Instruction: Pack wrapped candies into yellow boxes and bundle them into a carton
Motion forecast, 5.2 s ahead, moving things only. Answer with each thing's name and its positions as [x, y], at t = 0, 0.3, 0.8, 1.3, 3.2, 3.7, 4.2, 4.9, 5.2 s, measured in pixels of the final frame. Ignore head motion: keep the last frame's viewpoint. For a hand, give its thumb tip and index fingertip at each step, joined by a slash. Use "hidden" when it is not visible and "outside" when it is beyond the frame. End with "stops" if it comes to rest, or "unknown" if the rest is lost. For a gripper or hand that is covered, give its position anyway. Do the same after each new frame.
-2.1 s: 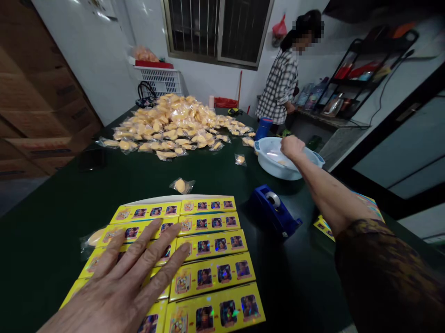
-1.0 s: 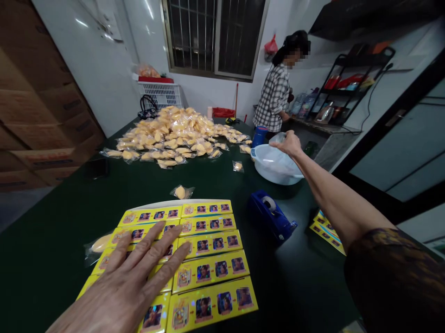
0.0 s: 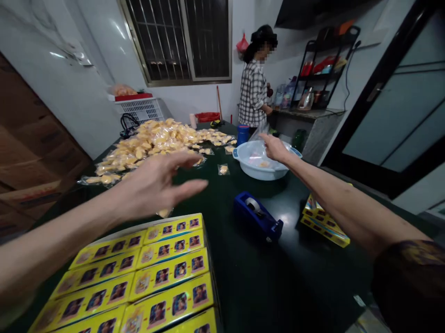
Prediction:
clear plastic bag: [260, 148] [261, 156] [266, 160] [262, 158] hidden hidden hidden hidden hidden
left hand: [217, 172]/[213, 151] [258, 169]/[253, 143] [262, 153]/[257, 161] [262, 148]/[258, 159] unknown
right hand: [269, 150]/[258, 137] [273, 151]/[260, 134] [274, 155]/[265, 140] [270, 157]/[268, 155] unknown

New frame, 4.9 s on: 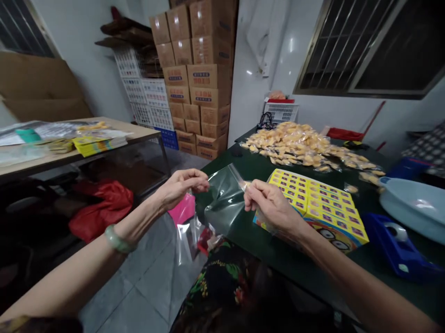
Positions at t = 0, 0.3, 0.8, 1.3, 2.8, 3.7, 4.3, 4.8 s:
clear plastic bag: [212, 205] [215, 206] [222, 208] [233, 221] [233, 238] [234, 240] [234, 241] [219, 230]
left hand: [210, 179]/[206, 180] [222, 181]/[219, 182] [229, 186]/[226, 190] [226, 205]/[226, 213] [234, 218]/[238, 227] [237, 221]/[240, 232] [238, 223]/[241, 232] [201, 201]/[196, 203]
right hand: [244, 187]/[249, 204] [240, 198]/[242, 210] [247, 199]/[251, 213] [253, 193]/[251, 198] [240, 214]/[238, 226] [242, 218]/[238, 224] [244, 218]/[242, 224] unknown

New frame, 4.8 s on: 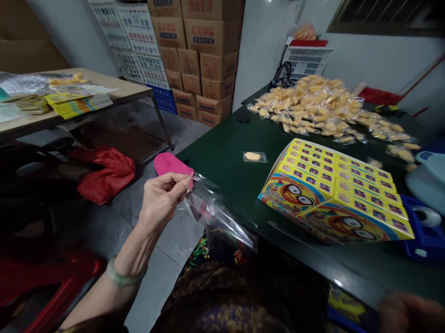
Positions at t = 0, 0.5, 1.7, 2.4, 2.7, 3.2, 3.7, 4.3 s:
bundle of yellow candy boxes: [334, 194] [334, 194] [334, 194] [334, 194] [334, 194] [314, 184] [308, 190] [281, 168]
clear plastic bag: [219, 215] [234, 213] [297, 274] [337, 183] [361, 168] [357, 320] [324, 256] [345, 191]
left hand: [196, 179]/[191, 181] [213, 191]/[217, 192] [289, 197]/[281, 183] [333, 134]/[313, 132] [340, 127]/[317, 135] [315, 152]/[312, 146] [302, 160]/[276, 178] [242, 173]/[254, 185]

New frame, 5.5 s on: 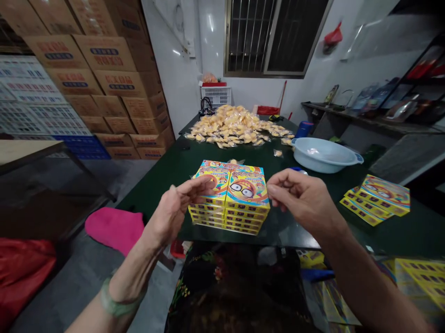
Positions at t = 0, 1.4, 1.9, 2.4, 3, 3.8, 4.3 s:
clear plastic bag: [228, 199] [227, 189] [227, 190] [228, 192] [231, 194] [231, 195] [227, 199]
left hand: [176, 185]/[210, 181] [210, 155]/[206, 156] [212, 156]/[208, 152] [212, 156]/[208, 153] [210, 159]/[205, 156] [209, 163]/[202, 159] [200, 164]/[194, 160]
right hand: [266, 186]/[270, 194] [257, 160]/[259, 165] [257, 162]/[263, 162] [257, 164]/[263, 164] [255, 166]/[262, 166] [254, 167]/[263, 165] [267, 162]/[266, 168]

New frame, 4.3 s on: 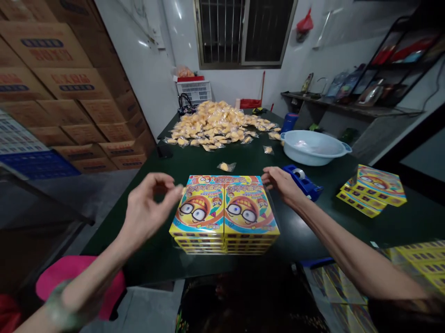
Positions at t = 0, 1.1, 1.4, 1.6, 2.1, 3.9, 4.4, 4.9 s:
bundle of yellow candy boxes: [225, 213] [219, 224] [243, 235] [242, 233] [243, 229] hidden [239, 246] [241, 219]
clear plastic bag: [225, 217] [194, 208] [238, 210] [236, 211] [232, 214] hidden [240, 237] [242, 215]
right hand: [264, 169]/[263, 173] [245, 181]/[233, 190] [297, 223]/[272, 208] [278, 186]/[264, 188] [284, 170]/[264, 183] unknown

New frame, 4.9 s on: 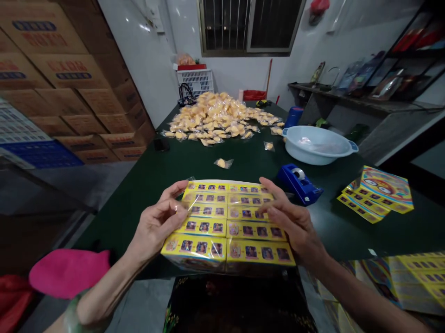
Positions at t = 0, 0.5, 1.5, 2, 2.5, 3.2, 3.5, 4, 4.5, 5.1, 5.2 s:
bundle of yellow candy boxes: [227, 227] [227, 227] [227, 227] [225, 227] [230, 215] [230, 237] stops
clear plastic bag: [227, 224] [227, 212] [226, 212] [225, 219] [230, 196] [226, 228] [226, 234] [221, 238] [223, 236] [226, 237] [227, 237]
left hand: [190, 212]/[185, 221] [192, 179]/[187, 183] [205, 177]/[198, 182] [203, 186]/[197, 185] [191, 162]/[184, 167] [190, 202]/[189, 213] [185, 201]/[187, 215] [187, 202]/[190, 210] [188, 201]/[189, 210] [187, 204]/[190, 210] [187, 206]/[189, 210]
right hand: [266, 212]/[259, 219] [271, 164]/[271, 169] [263, 173]/[265, 179] [259, 190]/[263, 191] [278, 168]/[281, 175] [279, 208]/[275, 183] [193, 215]/[197, 199] [189, 205]/[201, 210] [197, 190]/[199, 196] [188, 202]/[194, 208] [190, 201]/[195, 208]

